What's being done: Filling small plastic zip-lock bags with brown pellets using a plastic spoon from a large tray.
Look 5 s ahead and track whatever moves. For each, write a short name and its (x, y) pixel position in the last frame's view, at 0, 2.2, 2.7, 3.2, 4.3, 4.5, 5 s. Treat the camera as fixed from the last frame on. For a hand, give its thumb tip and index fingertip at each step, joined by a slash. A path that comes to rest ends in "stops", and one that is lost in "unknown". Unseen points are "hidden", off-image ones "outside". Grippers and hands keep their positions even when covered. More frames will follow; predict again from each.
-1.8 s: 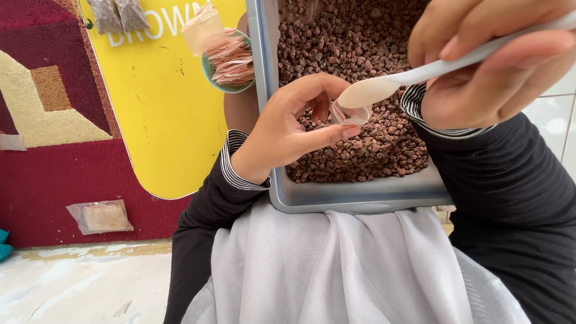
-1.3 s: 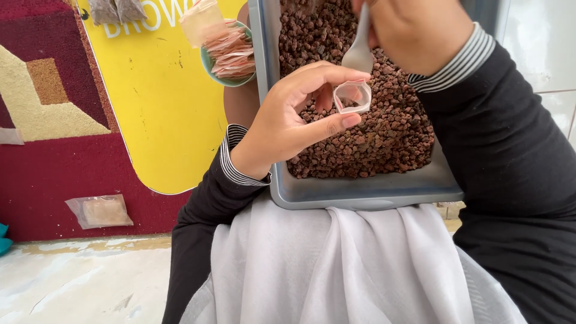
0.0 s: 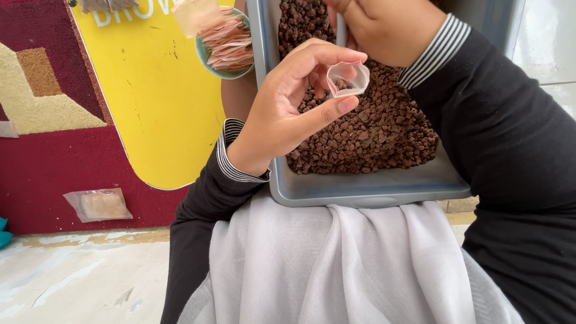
white plastic spoon: (342, 32) hidden (441, 45) (365, 36) (368, 32) (383, 62) (368, 73)
small clear zip-lock bag: (347, 81) (354, 103) (358, 102) (341, 81) (332, 69) (329, 93) (339, 98)
left hand: (354, 104)/(360, 62) (360, 123)/(359, 90) (358, 113)/(369, 85) (326, 69)/(348, 57) (331, 87)/(327, 54) (337, 97)/(352, 83) (353, 109)/(347, 92)

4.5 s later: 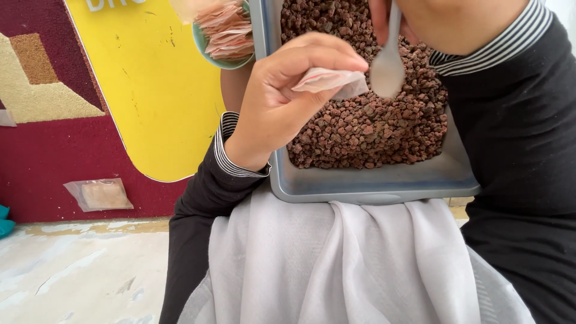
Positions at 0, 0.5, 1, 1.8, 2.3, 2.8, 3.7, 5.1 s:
white plastic spoon: (391, 50) (375, 62) (360, 40) (367, 41) (386, 45) (420, 51) (390, 33) (369, 72)
small clear zip-lock bag: (333, 83) (344, 88) (359, 91) (358, 109) (357, 124) (360, 113) (347, 82) (342, 67)
left hand: (341, 88)/(358, 72) (359, 100)/(353, 82) (372, 125)/(372, 84) (370, 137)/(377, 103) (368, 150)/(373, 121) (369, 140)/(358, 107) (338, 69)/(355, 50) (336, 76)/(334, 68)
right hand: (353, 13)/(373, 43) outside/(370, 47) outside/(353, 28) outside/(359, 24) unknown

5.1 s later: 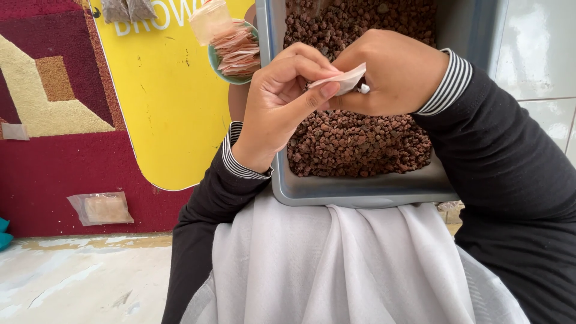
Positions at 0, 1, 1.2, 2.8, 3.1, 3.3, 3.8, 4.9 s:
white plastic spoon: (364, 88) (356, 59) (355, 55) hidden (440, 77) (444, 59) (380, 55) (348, 60)
small clear zip-lock bag: (340, 83) (328, 78) (331, 76) (355, 116) (355, 116) (357, 113) (324, 69) (341, 82)
left hand: (335, 90)/(334, 83) (336, 94)/(312, 76) (342, 98)/(325, 52) (364, 135)/(361, 105) (364, 139)/(365, 109) (363, 134)/(373, 104) (311, 59)/(327, 31) (335, 94)/(330, 88)

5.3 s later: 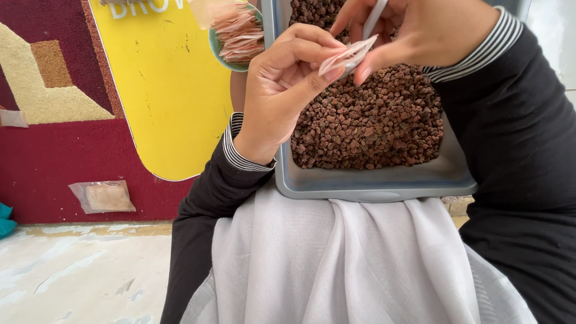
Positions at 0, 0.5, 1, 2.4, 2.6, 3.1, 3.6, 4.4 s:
white plastic spoon: (371, 25) (367, 26) (364, 27) (353, 39) (355, 41) (347, 33) (341, 22) (353, 42)
small clear zip-lock bag: (348, 59) (350, 72) (351, 77) (354, 83) (355, 84) (354, 82) (351, 83) (354, 91)
left hand: (339, 75)/(338, 61) (354, 93)/(342, 51) (359, 100)/(361, 63) (359, 102)/(367, 66) (361, 103)/(366, 69) (360, 103)/(365, 67) (359, 105)/(363, 65) (362, 110)/(366, 74)

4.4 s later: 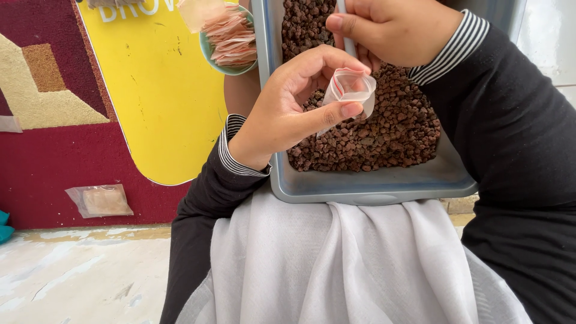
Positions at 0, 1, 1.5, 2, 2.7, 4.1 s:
white plastic spoon: (348, 43) (408, 46) (376, 42) (355, 38) (361, 45) (375, 38)
small clear zip-lock bag: (348, 94) (361, 114) (355, 90) (353, 91) (332, 70) (345, 53)
left hand: (357, 113)/(360, 77) (367, 133)/(369, 97) (362, 111)/(369, 79) (348, 83)/(376, 71) (327, 63)/(340, 45) (329, 67)/(333, 43)
right hand: (336, 21)/(343, 41) outside/(413, 5) unknown

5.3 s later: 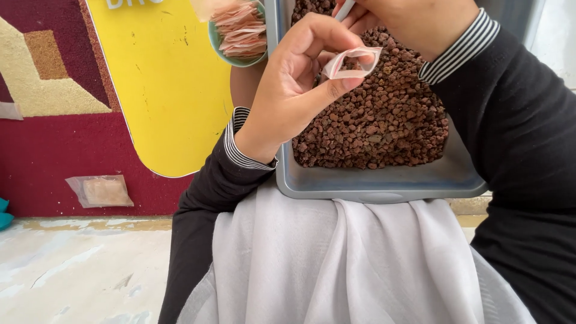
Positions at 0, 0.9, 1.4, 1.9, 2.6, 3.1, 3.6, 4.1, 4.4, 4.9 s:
white plastic spoon: (345, 11) (345, 24) (346, 32) (350, 16) (384, 16) (401, 38) (436, 31) (513, 22) (517, 6) (536, 16)
small clear zip-lock bag: (351, 65) (345, 77) (340, 75) (361, 87) (373, 143) (362, 107) (368, 86) (366, 91) (364, 86) (369, 85)
left hand: (359, 82)/(351, 45) (367, 100)/(364, 57) (363, 95)/(351, 65) (366, 117)/(374, 66) (371, 162)/(389, 140) (372, 118)/(376, 92) (372, 109)/(383, 76) (371, 114)/(382, 87) (370, 110)/(384, 72) (371, 107)/(389, 70)

